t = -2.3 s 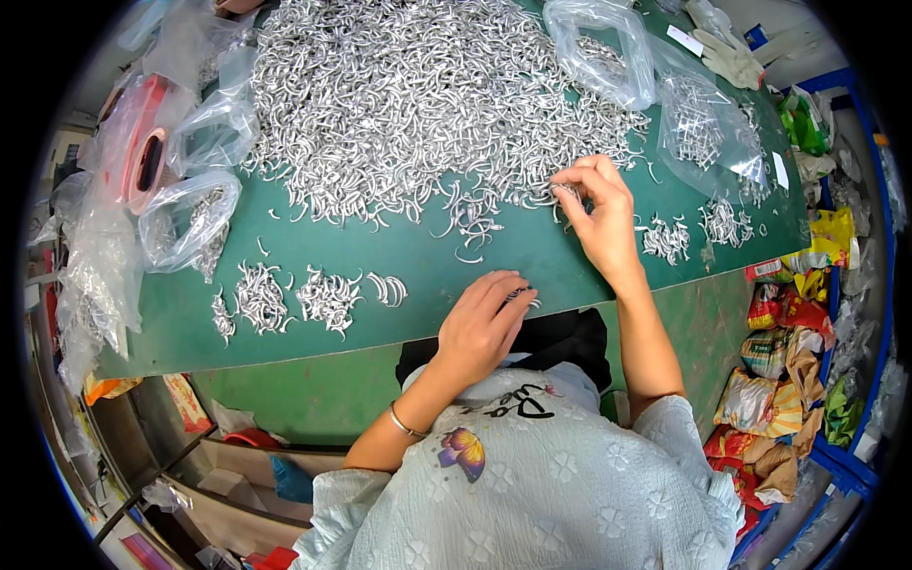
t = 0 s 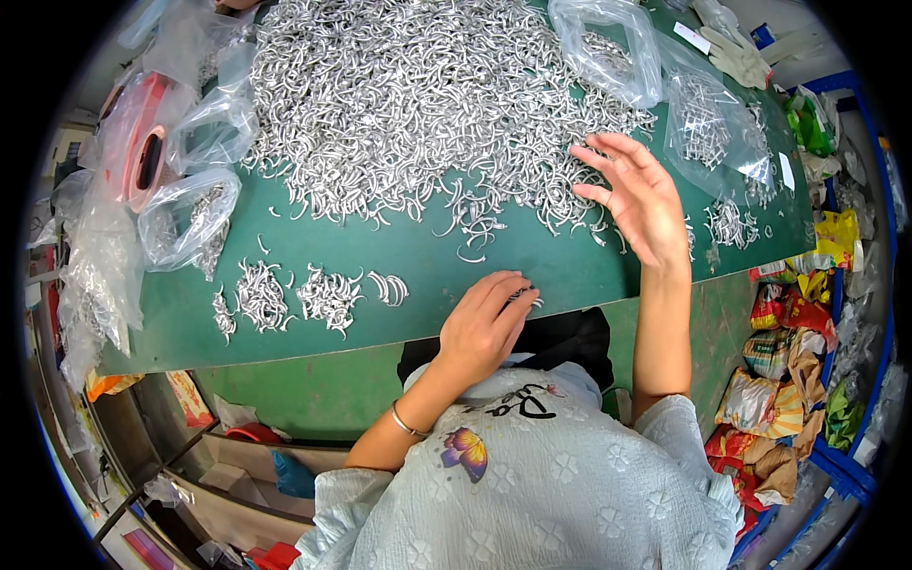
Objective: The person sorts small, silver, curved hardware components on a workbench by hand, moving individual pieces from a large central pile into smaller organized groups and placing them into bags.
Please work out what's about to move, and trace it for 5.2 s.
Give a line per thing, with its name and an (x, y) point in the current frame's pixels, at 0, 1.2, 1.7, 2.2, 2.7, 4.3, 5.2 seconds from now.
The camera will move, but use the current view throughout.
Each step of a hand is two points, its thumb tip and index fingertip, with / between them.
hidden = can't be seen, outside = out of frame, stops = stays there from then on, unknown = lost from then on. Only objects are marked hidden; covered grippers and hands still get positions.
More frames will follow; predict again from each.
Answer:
curved silver piece: hidden hidden hidden (625, 196) (559, 248) (539, 295) (531, 261)
right hand: (613, 159)/(595, 137) (595, 161)/(585, 136) (626, 197)/(610, 169) (631, 198)/(638, 193) (566, 248)/(562, 234) (542, 308)/(550, 298) (545, 262)/(548, 262)

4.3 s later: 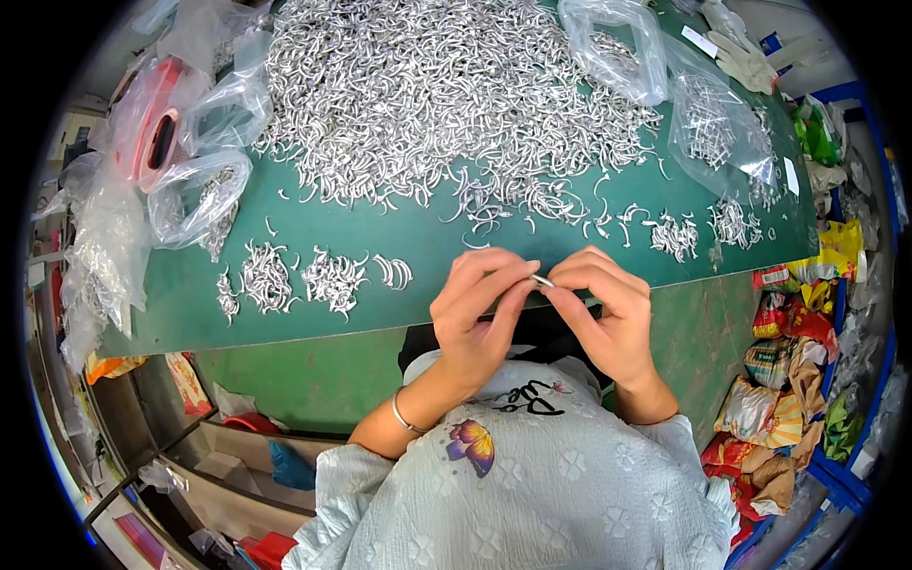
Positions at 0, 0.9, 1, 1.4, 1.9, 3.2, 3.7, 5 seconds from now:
curved silver piece: (542, 281) (536, 251) (528, 262) (520, 270) (512, 268) hidden hidden hidden
small bunch of curved silver pieces: (523, 283) (523, 283) (523, 283) (523, 283) (523, 283) (499, 275) (497, 297) hidden
left hand: (528, 281)/(530, 263) (504, 291)/(499, 254) (507, 288)/(501, 252) (509, 283)/(507, 268) (494, 278)/(493, 266) (457, 261)/(461, 247) (485, 298)/(515, 295) (730, 168)/(730, 178)
right hand: (545, 293)/(553, 283) (549, 253)/(552, 252) (541, 258)/(544, 257) (531, 268)/(532, 265) (525, 271)/(525, 257) (504, 294)/(507, 269) (516, 318)/(508, 298) (741, 224)/(749, 213)

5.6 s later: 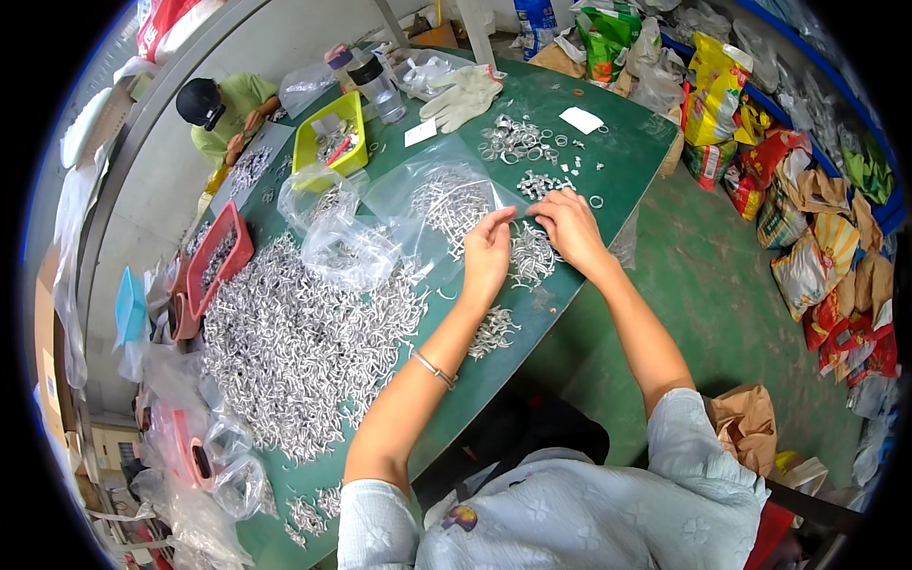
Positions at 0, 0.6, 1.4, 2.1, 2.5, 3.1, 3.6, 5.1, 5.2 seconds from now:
left hand: (505, 223)/(515, 210) (502, 328)/(508, 311) (445, 405)/(437, 385) (430, 411)/(422, 391) (448, 405)/(438, 381) (424, 417)/(420, 403) (427, 429)/(415, 412) (417, 428)/(408, 409) (417, 429)/(408, 409)
right hand: (539, 220)/(532, 215) (570, 176)/(571, 173) (493, 348)/(483, 335) (463, 377)/(451, 357) (471, 356)/(459, 340) (460, 350)/(460, 346) (449, 363)/(445, 356) (539, 244)/(542, 237) (542, 236)/(545, 231)

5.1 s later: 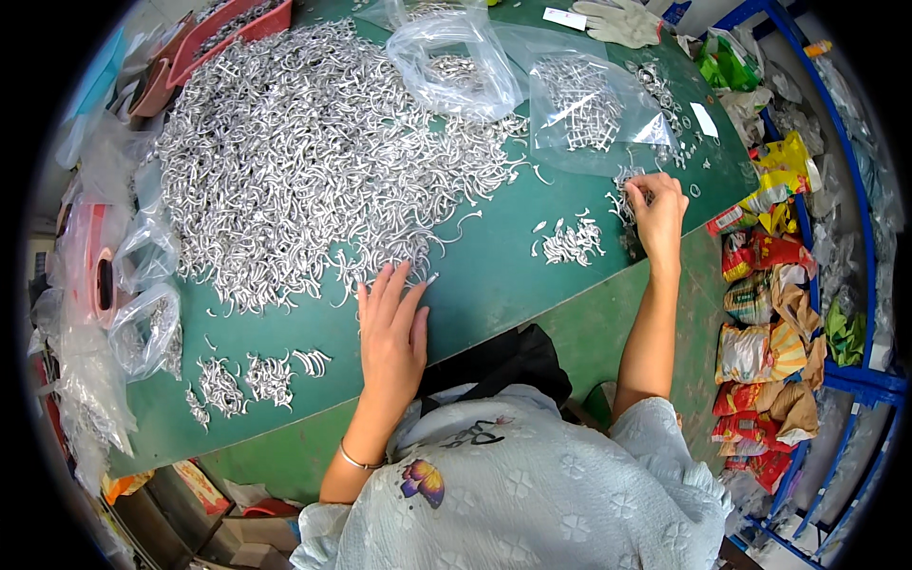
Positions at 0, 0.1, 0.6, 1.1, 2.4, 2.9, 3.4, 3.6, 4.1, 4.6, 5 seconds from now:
bunch of long curved silver pieces: (311, 362) (311, 362) (311, 362) (311, 362) (311, 362) (311, 362) (311, 362) (311, 362) (316, 360) (322, 359) (330, 352)
left hand: (419, 311)/(421, 284) (419, 311)/(421, 284) (419, 312)/(423, 285) (419, 318)/(422, 292) (338, 372)/(329, 371) (327, 365)/(321, 367) (324, 364)/(318, 363) (332, 363)/(321, 360) (338, 369)/(324, 357) (363, 357)/(322, 338) (360, 353)/(334, 331)
right hand: (628, 186)/(632, 182) (635, 181)/(638, 179) (669, 174)/(662, 171) (569, 230)/(566, 224) (408, 338)/(404, 329) (338, 346)/(327, 336) (342, 342)/(334, 331) (344, 344)/(337, 330) (351, 350)/(338, 337) (357, 344)/(344, 339) (366, 334)/(359, 327)

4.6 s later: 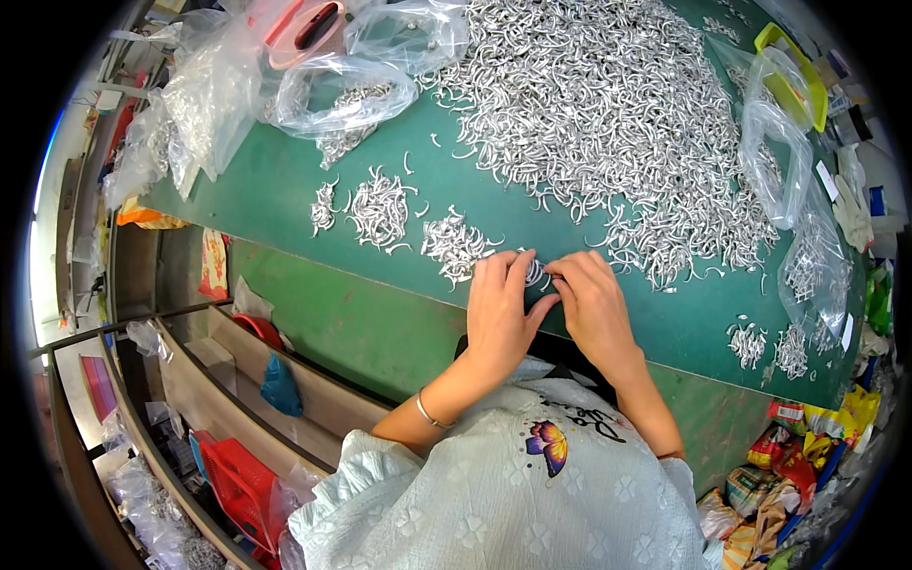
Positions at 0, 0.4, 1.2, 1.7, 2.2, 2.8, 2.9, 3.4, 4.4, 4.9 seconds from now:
left hand: (545, 296)/(533, 253) (544, 290)/(547, 257) (539, 280)/(554, 249) (482, 204)/(492, 187) (438, 209)/(438, 187) (530, 263)/(547, 249) (529, 262)/(549, 245) (363, 181)/(369, 159) (560, 251)/(580, 219) (585, 275)/(610, 263)
right hand: (557, 283)/(552, 270) (573, 282)/(573, 272) (574, 279)/(575, 273) (575, 281)/(574, 275) (575, 279)/(573, 274) (575, 281)/(574, 275) (575, 281)/(574, 275) (570, 282)/(571, 277) (658, 260)/(669, 242) (687, 252)/(688, 242)

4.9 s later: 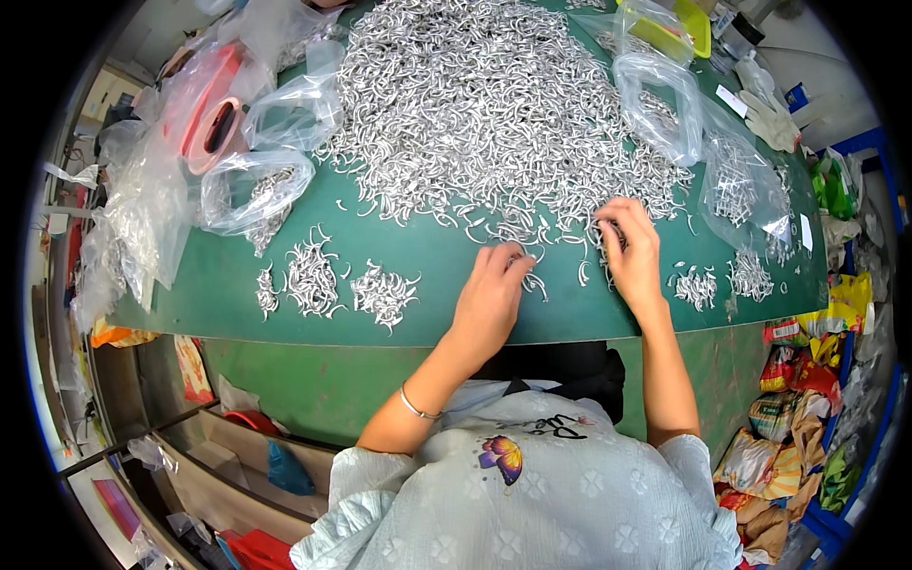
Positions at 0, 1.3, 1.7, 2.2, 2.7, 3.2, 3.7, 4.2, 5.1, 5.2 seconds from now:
left hand: (511, 281)/(529, 263) (479, 221)/(487, 183) (500, 275)/(499, 247) (532, 305)/(543, 282) (549, 305)/(561, 278) (525, 309)/(533, 297) (523, 317)/(531, 305) (521, 315)/(525, 305) (513, 316)/(517, 305) (514, 316)/(518, 305)
right hand: (603, 225)/(600, 216) (633, 214)/(637, 185) (595, 248)/(592, 230) (575, 272)/(579, 258) (570, 248)/(572, 219) (552, 286)/(548, 260) (535, 266)/(527, 251) (526, 243)/(524, 225) (573, 246)/(569, 233) (577, 230)/(575, 214)

